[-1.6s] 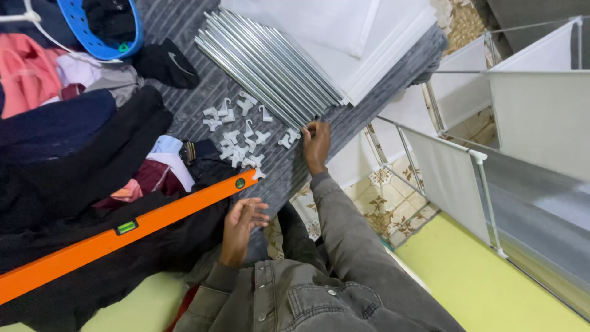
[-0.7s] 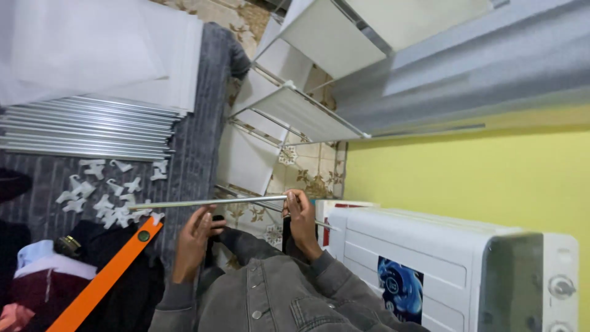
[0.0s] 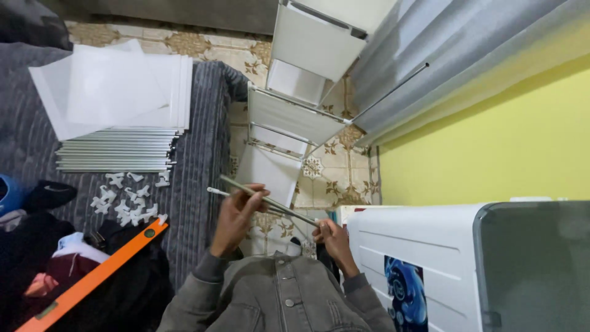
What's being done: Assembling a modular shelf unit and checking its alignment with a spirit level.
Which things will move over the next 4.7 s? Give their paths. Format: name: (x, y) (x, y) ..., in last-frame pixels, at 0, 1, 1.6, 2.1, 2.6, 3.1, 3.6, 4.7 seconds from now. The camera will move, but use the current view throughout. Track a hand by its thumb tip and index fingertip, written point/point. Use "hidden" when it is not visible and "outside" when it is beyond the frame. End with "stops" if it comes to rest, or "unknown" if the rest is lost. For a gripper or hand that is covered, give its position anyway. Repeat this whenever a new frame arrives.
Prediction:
silver metal rod: (270, 200) (288, 216) (297, 220) (297, 218) (297, 217) (315, 216) (326, 214) (319, 205)
left hand: (256, 196)/(261, 187) (322, 219)/(325, 211) (335, 224)/(339, 215) (335, 224)/(340, 216) (337, 224)/(342, 214) (347, 231)/(350, 223) (347, 237)/(351, 230) (339, 229)/(342, 225)
right hand: (322, 222)/(316, 225) (327, 219)/(319, 210) (326, 217)/(318, 209) (327, 216)/(318, 211) (326, 215)/(318, 211) (308, 222)/(308, 222) (304, 226)/(307, 218) (300, 225)/(302, 215)

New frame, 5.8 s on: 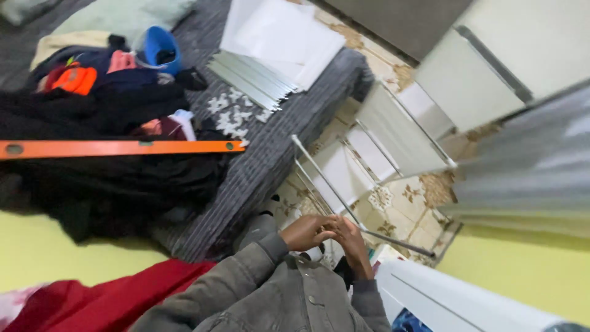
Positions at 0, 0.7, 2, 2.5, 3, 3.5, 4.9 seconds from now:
orange spirit level: (144, 148) (144, 148) (198, 167) (276, 189) (345, 198) (418, 184) (446, 187)
left hand: (334, 233)/(336, 226) (186, 176)/(188, 176) (210, 165)/(223, 161) (271, 198)/(292, 196) (269, 194)/(285, 197) (336, 215)/(348, 193) (358, 244)/(371, 210)
right hand: (340, 216)/(326, 218) (228, 179)/(228, 184) (248, 167)/(246, 160) (371, 222)/(363, 210) (494, 238)/(462, 216) (520, 177)/(492, 164) (549, 150)/(515, 132)

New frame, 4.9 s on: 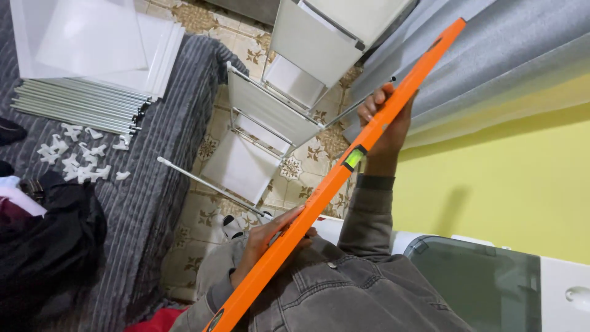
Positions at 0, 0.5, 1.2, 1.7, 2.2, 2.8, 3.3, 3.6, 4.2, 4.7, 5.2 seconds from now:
orange spirit level: (354, 160) (343, 150) (333, 156) (339, 198) (281, 187) (265, 193) (245, 202) (221, 206) (225, 215) (242, 171) (270, 167)
left hand: (302, 242)/(302, 207) (302, 241)/(294, 202) (282, 245)/(275, 211) (281, 268)/(275, 240) (203, 266)/(214, 251) (178, 248)/(191, 238) (184, 258)/(192, 242) (185, 272)/(181, 259) (229, 247)/(228, 233) (300, 246)/(313, 231) (309, 214)/(310, 225)
right hand: (417, 95)/(389, 89) (398, 80)/(370, 79) (409, 83)/(380, 80) (465, 113)/(421, 115) (397, 99)/(362, 99) (386, 132)/(360, 126) (352, 132)/(320, 122) (310, 118)/(280, 100) (321, 133)/(292, 123) (321, 120)/(300, 113) (349, 101)/(325, 96)

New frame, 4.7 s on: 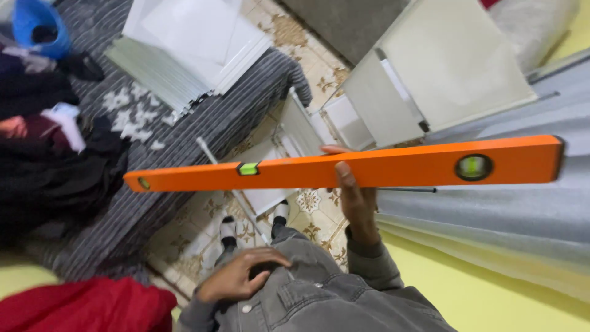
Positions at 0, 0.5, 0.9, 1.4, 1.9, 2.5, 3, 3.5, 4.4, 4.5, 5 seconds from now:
silver metal rod: (281, 261) (278, 255) (280, 251) (264, 259) (263, 244) stops
orange spirit level: (249, 174) (275, 183) (292, 179) (293, 185) (279, 196) (325, 168) (340, 179) (370, 202) (333, 196) (336, 195) (355, 200)
left hand: (265, 273)/(285, 264) (289, 246)/(284, 258) (286, 245)/(283, 259) (265, 240)/(275, 237) (218, 232)/(236, 192) (221, 179)/(242, 167) (225, 244)/(232, 235) (270, 307)/(270, 284) (230, 284)/(230, 261) (240, 288)/(243, 269) (253, 279)/(259, 263)
right hand: (339, 164)/(324, 150) (371, 159)/(353, 146) (402, 153)/(384, 141) (396, 146)/(373, 138) (394, 177)/(373, 163) (426, 167)/(408, 143) (420, 149)/(401, 126) (451, 141)/(427, 129) (419, 141)/(402, 132) (415, 134)/(400, 128) (440, 153)/(421, 139)

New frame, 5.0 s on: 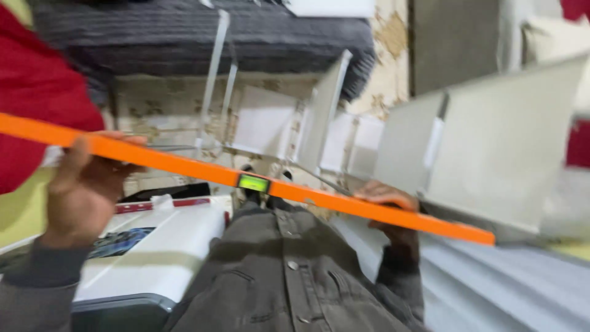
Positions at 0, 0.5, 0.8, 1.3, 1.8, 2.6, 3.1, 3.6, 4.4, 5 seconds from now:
orange spirit level: (254, 184) (240, 189) (252, 179) (252, 178) (254, 179) (253, 180) (254, 177) (250, 181) (265, 135) (257, 144)
left hand: (81, 144)/(115, 144) (74, 161)/(101, 159) (88, 138)/(116, 133) (91, 138)/(116, 135) (94, 138)/(118, 134) (89, 139)/(110, 132) (91, 135)/(113, 130) (62, 134)/(104, 132) (124, 98)/(142, 100) (173, 138)/(177, 141)
right hand: (369, 227)/(369, 200) (366, 228)/(361, 200) (373, 219)/(370, 196) (373, 210)/(370, 192) (371, 214)/(368, 195) (369, 214)/(365, 193) (368, 209)/(365, 192) (371, 216)/(370, 197) (383, 169)/(368, 161) (336, 163)/(332, 170)

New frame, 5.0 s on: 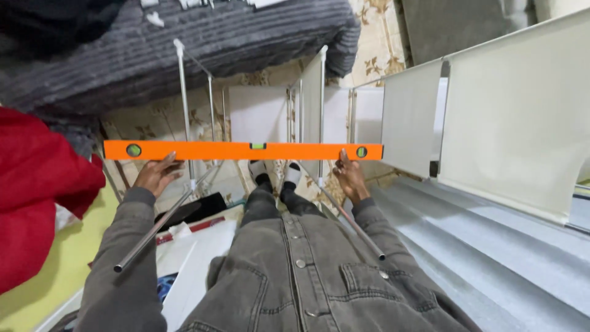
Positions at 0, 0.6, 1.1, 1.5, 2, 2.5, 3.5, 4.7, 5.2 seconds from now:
silver metal rod: (155, 229) (155, 229) (155, 229) (155, 229) (115, 184) (116, 183) (117, 176) (110, 177) (128, 176)
orange spirit level: (257, 150) (256, 142) (264, 117) stops
left hand: (171, 156)/(177, 157) (178, 152)/(186, 153) (185, 159)/(187, 157) (197, 171)/(188, 154) (176, 181)/(178, 172) (180, 188)/(186, 171) (162, 186)/(161, 170) (167, 179)/(167, 164) (170, 184)/(170, 161)
right hand: (344, 151)/(341, 158) (349, 161)/(344, 161) (339, 193)/(332, 194) (272, 183)/(267, 176) (206, 164)/(192, 143) (205, 163)/(198, 153) (212, 160)/(208, 153) (209, 168)/(206, 152) (217, 161)/(210, 152)

